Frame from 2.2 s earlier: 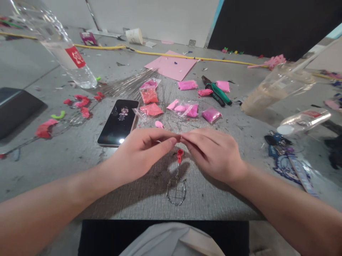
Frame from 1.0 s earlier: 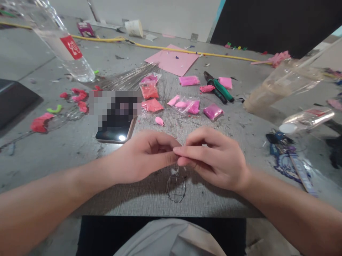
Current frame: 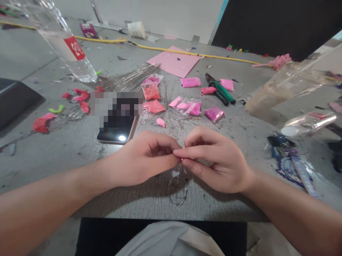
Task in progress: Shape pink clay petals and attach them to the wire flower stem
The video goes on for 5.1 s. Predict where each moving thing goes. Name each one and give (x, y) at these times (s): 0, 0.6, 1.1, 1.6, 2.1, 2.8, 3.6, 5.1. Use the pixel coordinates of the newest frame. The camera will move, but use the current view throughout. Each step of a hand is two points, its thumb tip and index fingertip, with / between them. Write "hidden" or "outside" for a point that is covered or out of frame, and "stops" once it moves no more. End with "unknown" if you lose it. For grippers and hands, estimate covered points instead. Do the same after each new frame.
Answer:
tiny pink clay rosebud: hidden hidden hidden hidden hidden (182, 137) (188, 151) (190, 158)
small pink clay petal: (182, 159) (180, 158) (180, 158) (188, 150) (197, 128) (201, 129) (192, 153) hidden
left hand: (181, 157)/(182, 166) (185, 157)/(184, 166) (177, 157)/(177, 165) (178, 153)/(181, 156) (164, 140)/(174, 135) (182, 140)/(183, 138) (188, 154)/(195, 150) (192, 166)/(202, 163)
right hand: (183, 162)/(174, 158) (187, 162)/(181, 162) (181, 160)/(181, 159) (185, 152)/(187, 147) (198, 128)/(203, 136) (202, 131)/(196, 146) (190, 154)/(198, 173) (190, 162)/(192, 177)

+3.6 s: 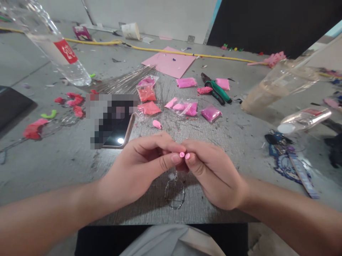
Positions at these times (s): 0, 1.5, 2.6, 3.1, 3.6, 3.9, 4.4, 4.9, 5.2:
tiny pink clay rosebud: (182, 154) (184, 161) (184, 164) (183, 163) (182, 159) (181, 159) (179, 157) (170, 143) (168, 144)
left hand: (183, 157)/(189, 153) (186, 170)/(197, 167) (183, 166)/(199, 166) (184, 165)/(200, 163) (183, 167)/(199, 162) (184, 163)/(197, 164) (186, 163)/(187, 162) (172, 146)/(170, 145) (168, 146)/(169, 144)
right hand: (184, 158)/(194, 176) (185, 166)/(187, 181) (181, 173)/(186, 180) (178, 173)/(184, 174) (184, 164)/(189, 171) (181, 166)/(191, 175) (191, 156)/(190, 157) (187, 127)/(189, 132) (188, 136)/(186, 139)

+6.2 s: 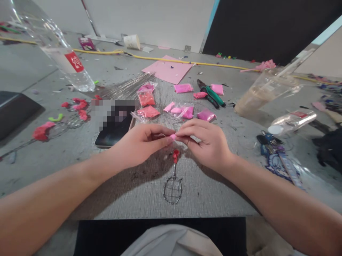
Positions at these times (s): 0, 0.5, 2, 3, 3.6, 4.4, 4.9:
pink clay lump: (173, 137) (172, 141) (151, 130) stops
small pink clay petal: hidden hidden (179, 134) (171, 152) (171, 154) (172, 156) hidden
left hand: (176, 139)/(179, 137) (178, 142)/(177, 137) (158, 131)/(161, 123) (175, 151)/(171, 160) (178, 156)/(172, 161) (174, 156)/(173, 164) (172, 158)/(170, 165)
right hand: (179, 137)/(176, 138) (181, 139)/(173, 140) (181, 134)/(180, 135) (178, 156)/(162, 147) (178, 155)/(174, 151) (178, 158)/(172, 158) (173, 162)/(174, 148)

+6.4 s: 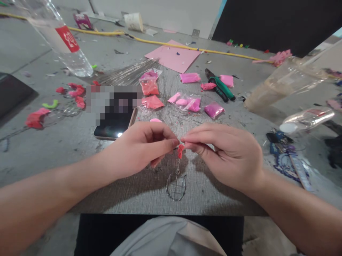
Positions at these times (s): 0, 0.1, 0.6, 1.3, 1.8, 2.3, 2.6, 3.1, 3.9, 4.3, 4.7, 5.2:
tiny pink clay rosebud: hidden hidden hidden hidden hidden hidden hidden hidden (167, 140) (170, 141) (175, 136) (185, 149)
small pink clay petal: (182, 142) (183, 140) (183, 145) (183, 151) hidden hidden hidden (181, 156) (191, 126) (190, 125) (198, 119) (195, 160)
left hand: (179, 142)/(174, 152) (179, 143)/(174, 152) (179, 144)/(174, 153) (183, 149)/(177, 159) (180, 153)/(177, 162) (178, 155)/(178, 162) (181, 157)/(180, 163) (179, 156)/(178, 164) (163, 133)/(169, 131) (168, 140)/(171, 141) (173, 136)/(174, 138) (186, 151)/(192, 156)
right hand: (188, 144)/(182, 145) (191, 142)/(182, 143) (189, 141)/(185, 146) (187, 151)/(178, 153) (180, 157)/(178, 154) (182, 157)/(177, 155) (186, 158)/(180, 158) (182, 161)/(181, 153) (186, 131)/(193, 129) (186, 128)/(192, 130) (196, 120)/(198, 129) (194, 167)/(188, 172)

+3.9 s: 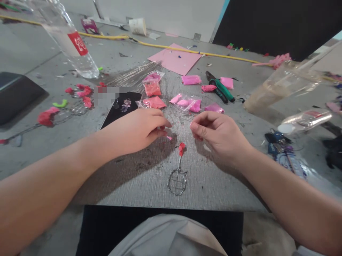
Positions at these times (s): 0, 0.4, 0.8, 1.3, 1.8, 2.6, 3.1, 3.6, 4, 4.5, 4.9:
tiny pink clay rosebud: (169, 138) (171, 139) (176, 134) (185, 144) (187, 146) (190, 154) (188, 160) (188, 158) (186, 155) (189, 155) (189, 156)
small pink clay petal: (191, 124) (191, 124) (198, 118) (194, 154) (191, 150) hidden hidden hidden hidden hidden hidden
left hand: (165, 131)/(170, 130) (169, 138)/(172, 140) (175, 134)/(175, 136) (187, 146)/(192, 150) (187, 148)/(194, 150) (192, 155)/(201, 158) (190, 162)/(198, 165) (187, 162)/(197, 161) (187, 163)/(192, 159) (189, 160)/(193, 161) (191, 158)/(197, 163)
right hand: (187, 129)/(193, 127) (187, 126)/(193, 128) (196, 119)/(198, 128) (193, 159)/(188, 164) (190, 155)/(189, 167) (191, 159)/(200, 178) (185, 168)/(196, 178) (182, 161)/(195, 164) (184, 157)/(198, 162) (187, 162)/(200, 174) (186, 163)/(203, 173)

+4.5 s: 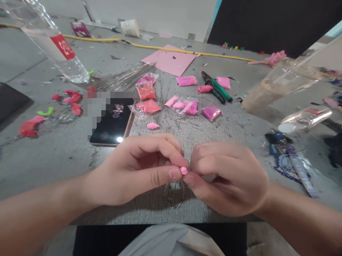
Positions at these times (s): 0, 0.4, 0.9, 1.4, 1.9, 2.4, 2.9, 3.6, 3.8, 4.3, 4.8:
pink clay lump: (153, 126) (153, 126) (153, 126) (153, 126) (155, 126) (157, 126) (181, 149) (164, 140) (160, 131) (154, 127) (154, 127)
tiny pink clay rosebud: (184, 171) (184, 171) (175, 155) (166, 149) stops
left hand: (184, 175)/(189, 177) (186, 173)/(194, 179) (175, 156)/(177, 164) (158, 145)/(166, 150) (158, 136)/(156, 132) (157, 128)/(159, 126) (180, 147)/(181, 149) (171, 141)/(169, 144) (163, 133)/(163, 130) (157, 130)/(160, 124) (161, 130)/(161, 128)
right hand: (182, 177)/(198, 191) (181, 178)/(201, 190) (191, 157)/(190, 161) (187, 126)/(199, 141) (189, 125)/(195, 138) (186, 131)/(190, 140) (182, 151)/(178, 149) (199, 133)/(202, 144) (194, 128)/(195, 135) (190, 133)/(188, 135) (188, 133)/(186, 134)

